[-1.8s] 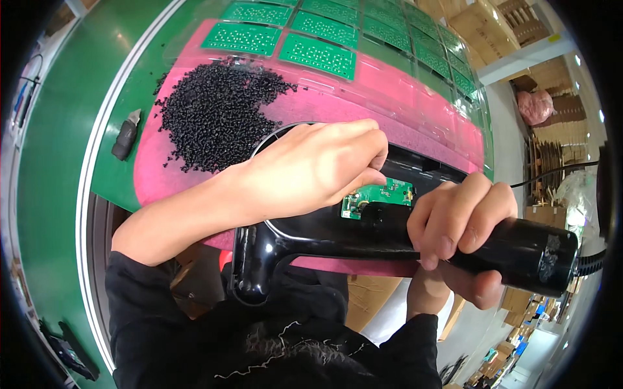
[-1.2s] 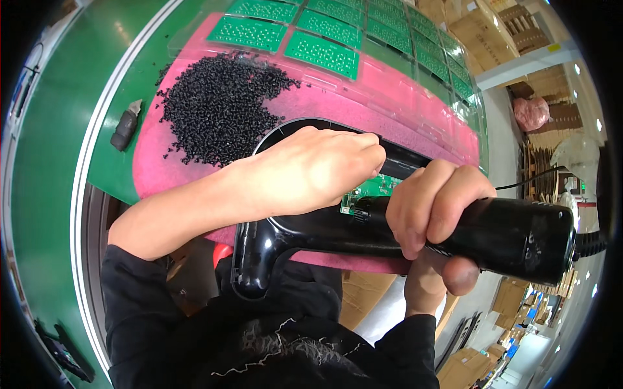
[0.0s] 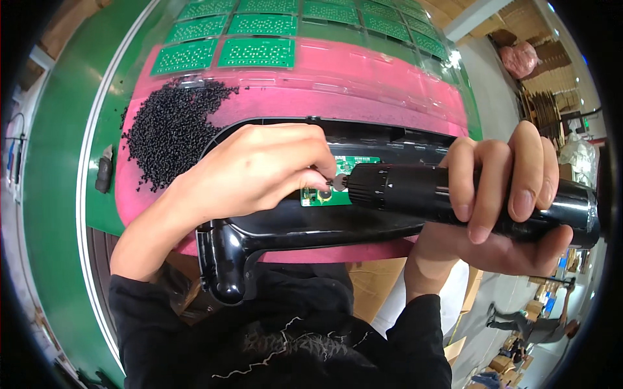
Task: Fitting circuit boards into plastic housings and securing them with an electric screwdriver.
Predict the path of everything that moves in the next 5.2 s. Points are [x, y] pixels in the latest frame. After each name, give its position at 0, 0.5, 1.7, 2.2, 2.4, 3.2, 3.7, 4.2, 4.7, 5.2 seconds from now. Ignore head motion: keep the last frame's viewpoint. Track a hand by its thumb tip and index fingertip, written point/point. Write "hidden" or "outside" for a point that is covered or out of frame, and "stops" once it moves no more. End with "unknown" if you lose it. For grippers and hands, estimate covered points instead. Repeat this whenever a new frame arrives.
black electric screwdriver: [462, 196] [479, 203] [474, 193] [482, 183] [463, 149] [439, 109] stops
black plastic housing with circuit board: [341, 212] [341, 212] [350, 194] [353, 183] [356, 186] [422, 206] [17, 136] hidden hidden hidden
black plastic housing: hidden hidden hidden hidden hidden hidden hidden [419, 275] [380, 267] [482, 301]
left hand: [318, 184]/[320, 169] [323, 206]/[329, 167] [316, 184]/[355, 111] [296, 135]/[326, 103] [286, 131]/[298, 106] [248, 169]/[264, 149] [30, 216]/[35, 190] [25, 189]/[29, 181] [31, 165]/[30, 162] unknown
right hand: [566, 251]/[544, 200] [562, 262]/[544, 203] [490, 236]/[477, 183] [513, 218]/[483, 172] [504, 115]/[486, 109] outside outside [426, 264]/[431, 262] [375, 287]/[377, 287] [495, 310]/[494, 301]

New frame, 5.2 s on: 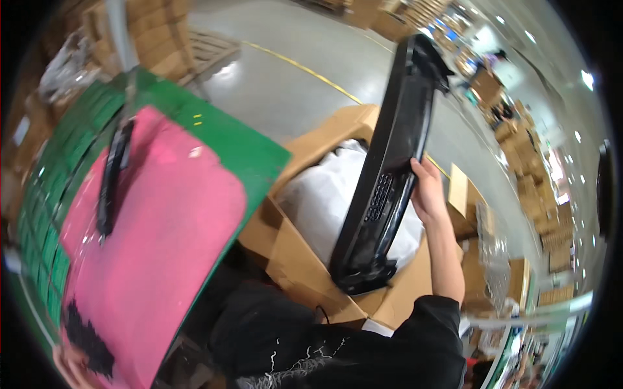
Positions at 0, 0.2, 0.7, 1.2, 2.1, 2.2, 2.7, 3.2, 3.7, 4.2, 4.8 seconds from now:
black plastic housing: [387, 170] [279, 187] [144, 279] [145, 287] stops
green circuit board: [70, 265] [70, 265] [70, 265] [70, 265] [70, 267] [65, 258] [54, 280] [99, 296] [140, 305] [133, 295] [131, 294]
right hand: [408, 160]/[397, 156] [324, 184]/[318, 170] [127, 257]/[123, 255] [75, 259]/[57, 246] [68, 249]/[60, 245] [65, 247]/[61, 242] [51, 268]/[50, 263] [106, 268]/[97, 236] [167, 289]/[154, 267] [167, 277]/[138, 256] [169, 276]/[138, 256]

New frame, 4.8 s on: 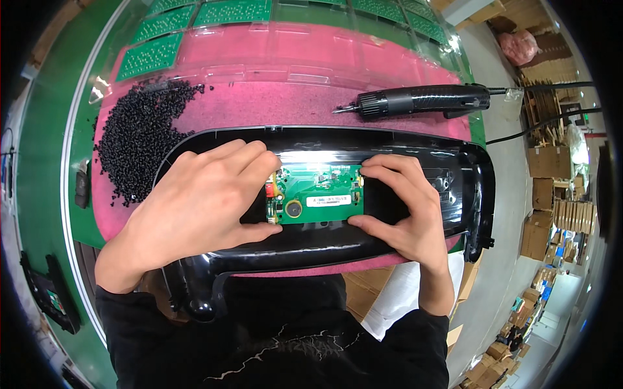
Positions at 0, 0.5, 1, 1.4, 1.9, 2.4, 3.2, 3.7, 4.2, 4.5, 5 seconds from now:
black electric screwdriver: [422, 100] [422, 100] [422, 100] [430, 78] [457, 89] [459, 155] [445, 181] [443, 176] [432, 169] [470, 220] [475, 200]
left hand: [266, 218]/[260, 173] [261, 226]/[269, 168] [265, 214]/[266, 157] [177, 109]/[177, 87] [183, 90]/[186, 77] [278, 159]/[275, 146] [278, 175]/[270, 159] [277, 179]/[268, 158] [272, 180]/[267, 157] [256, 171]/[257, 153] [271, 213]/[274, 205]
right hand: [361, 220]/[368, 174] [361, 218]/[369, 172] [414, 187]/[440, 127] [487, 68]/[489, 56] [532, 79]/[491, 28] [559, 190]/[542, 114] [546, 223]/[543, 148] [543, 218]/[538, 147] [535, 194]/[518, 121] [560, 274]/[554, 195] [554, 229]/[508, 160]

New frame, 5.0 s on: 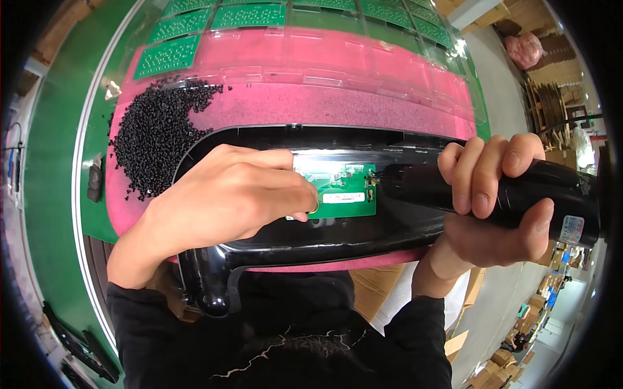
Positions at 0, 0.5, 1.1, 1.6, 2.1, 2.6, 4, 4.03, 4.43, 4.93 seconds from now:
black electric screwdriver: [482, 192] [474, 166] [456, 213] [435, 199] [418, 160] [429, 162] [417, 181] [426, 181] [459, 194] [455, 206]
left hand: [287, 209]/[290, 201] [293, 213]/[297, 198] [307, 210]/[306, 194] [295, 163]/[293, 149] [289, 143]/[279, 137] [289, 182]/[280, 163] [293, 181]/[283, 168] [294, 181]/[284, 168] [313, 198]/[303, 175] [307, 200]/[302, 172]
right hand: [556, 213]/[511, 153] [519, 165]/[469, 119] [554, 267]/[552, 211] [500, 273]/[507, 183] [349, 175]/[386, 115] [471, 145]/[447, 90] [470, 185]/[443, 119] [506, 186]/[478, 128] [568, 214]/[555, 171] [553, 254]/[547, 198]

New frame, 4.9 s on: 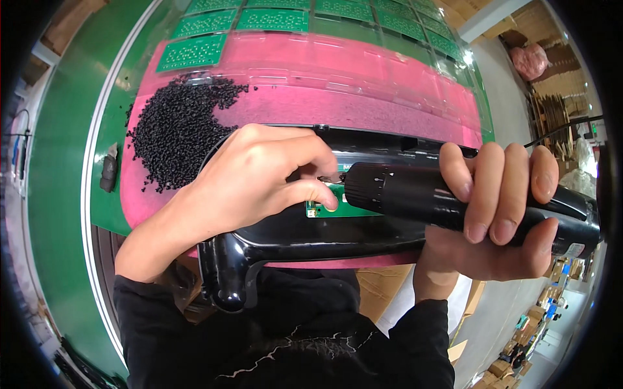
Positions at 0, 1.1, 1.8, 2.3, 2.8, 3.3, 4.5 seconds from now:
black electric screwdriver: [465, 199] [451, 230] [443, 208] [463, 225] [488, 227] [500, 220] [444, 111]
left hand: [326, 197]/[323, 171] [324, 154]/[322, 146] [319, 181]/[319, 165] [318, 199]/[314, 181] [319, 260]/[346, 162] [309, 198]/[312, 161] [284, 141]/[285, 121]
right hand: [550, 238]/[543, 191] [387, 295]/[426, 203] [389, 305]/[401, 198] [515, 297]/[511, 212] [564, 281]/[556, 217] [518, 252]/[509, 194] [511, 146]/[498, 130]

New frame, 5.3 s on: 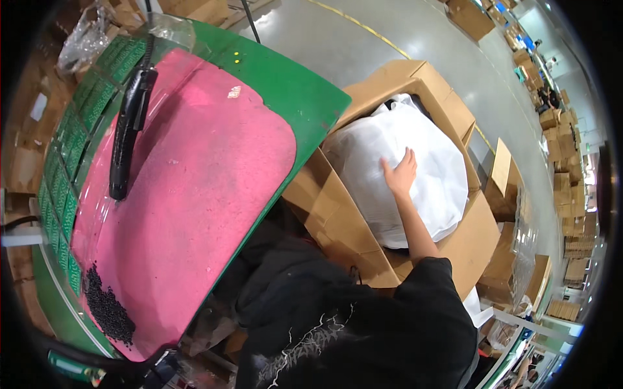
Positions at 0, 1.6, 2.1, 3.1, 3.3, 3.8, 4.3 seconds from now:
white foam wrapping sheet: [401, 175] [475, 188] [465, 210] [531, 244] [445, 331] [411, 333] [422, 333]
black plastic housing: hidden [365, 217] [400, 221] stops
left hand: outside/[96, 388] [217, 355]/[208, 352] [307, 259]/[312, 259] [295, 257]/[301, 262] [299, 257]/[302, 261] [319, 266]/[322, 263] [361, 340]/[365, 335]
right hand: [389, 161]/[404, 153] [502, 137]/[501, 144] [551, 118]/[546, 116] [507, 285]/[516, 279] [435, 345]/[447, 347] [390, 336]/[399, 331] [369, 333]/[375, 321]

